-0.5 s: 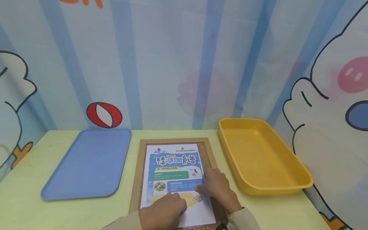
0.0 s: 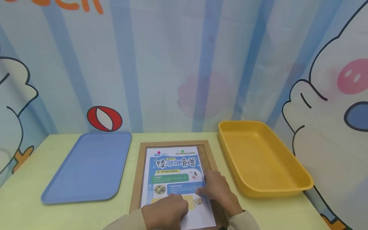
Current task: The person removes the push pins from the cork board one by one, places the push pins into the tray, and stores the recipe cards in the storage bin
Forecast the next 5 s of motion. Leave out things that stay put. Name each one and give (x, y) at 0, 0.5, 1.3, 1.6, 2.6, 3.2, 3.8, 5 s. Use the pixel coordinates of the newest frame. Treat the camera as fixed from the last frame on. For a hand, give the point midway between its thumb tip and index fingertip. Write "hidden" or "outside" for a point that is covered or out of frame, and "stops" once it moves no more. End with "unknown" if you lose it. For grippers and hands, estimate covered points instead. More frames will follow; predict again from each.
left hand: (182, 220) (182, 220) (186, 219) (182, 220) (180, 217) (179, 215) (179, 212) (146, 173)

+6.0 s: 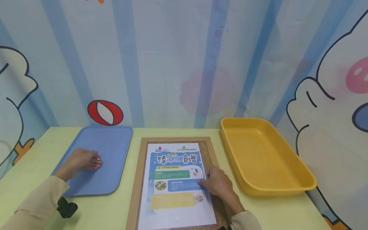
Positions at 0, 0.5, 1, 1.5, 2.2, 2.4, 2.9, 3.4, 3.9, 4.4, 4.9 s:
left hand: (105, 153) (102, 155) (104, 157) (105, 158) (104, 150) (119, 148) (149, 147) (168, 147) (179, 148) (183, 148) (185, 145)

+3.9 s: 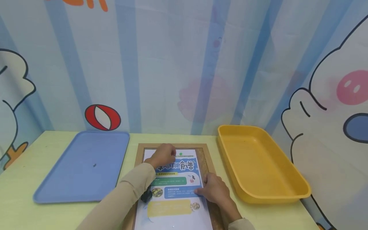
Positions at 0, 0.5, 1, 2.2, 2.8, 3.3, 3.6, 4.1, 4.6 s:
green push pin: (181, 154) (181, 154) hidden hidden hidden hidden hidden (180, 155) (170, 155)
left hand: (176, 154) (180, 153) (182, 151) (184, 150) (185, 149) (182, 151) (183, 151) (180, 152) (173, 150)

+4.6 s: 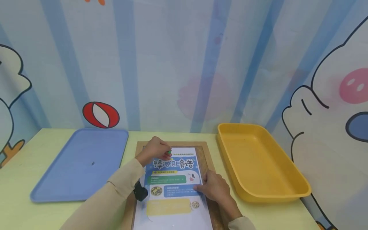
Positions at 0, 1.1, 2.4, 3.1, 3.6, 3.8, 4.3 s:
left hand: (172, 148) (108, 159) (89, 168) (91, 167) (90, 167) (90, 166) (108, 152)

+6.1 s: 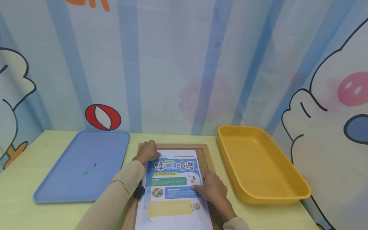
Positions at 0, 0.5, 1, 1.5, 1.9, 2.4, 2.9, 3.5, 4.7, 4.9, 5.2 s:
pink push pin: hidden hidden hidden hidden hidden hidden (146, 155) (118, 160) hidden hidden hidden
left hand: (160, 152) (160, 148) (160, 150) (161, 149) (160, 151) (162, 149) (149, 151) (124, 155) (95, 163) stops

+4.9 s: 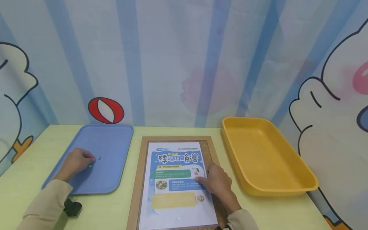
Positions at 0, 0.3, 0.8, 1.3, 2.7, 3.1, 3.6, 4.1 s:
left hand: (100, 157) (100, 157) (98, 157) (112, 146) (155, 145) stops
right hand: (200, 172) (200, 172) (200, 172) (201, 170) (202, 167) stops

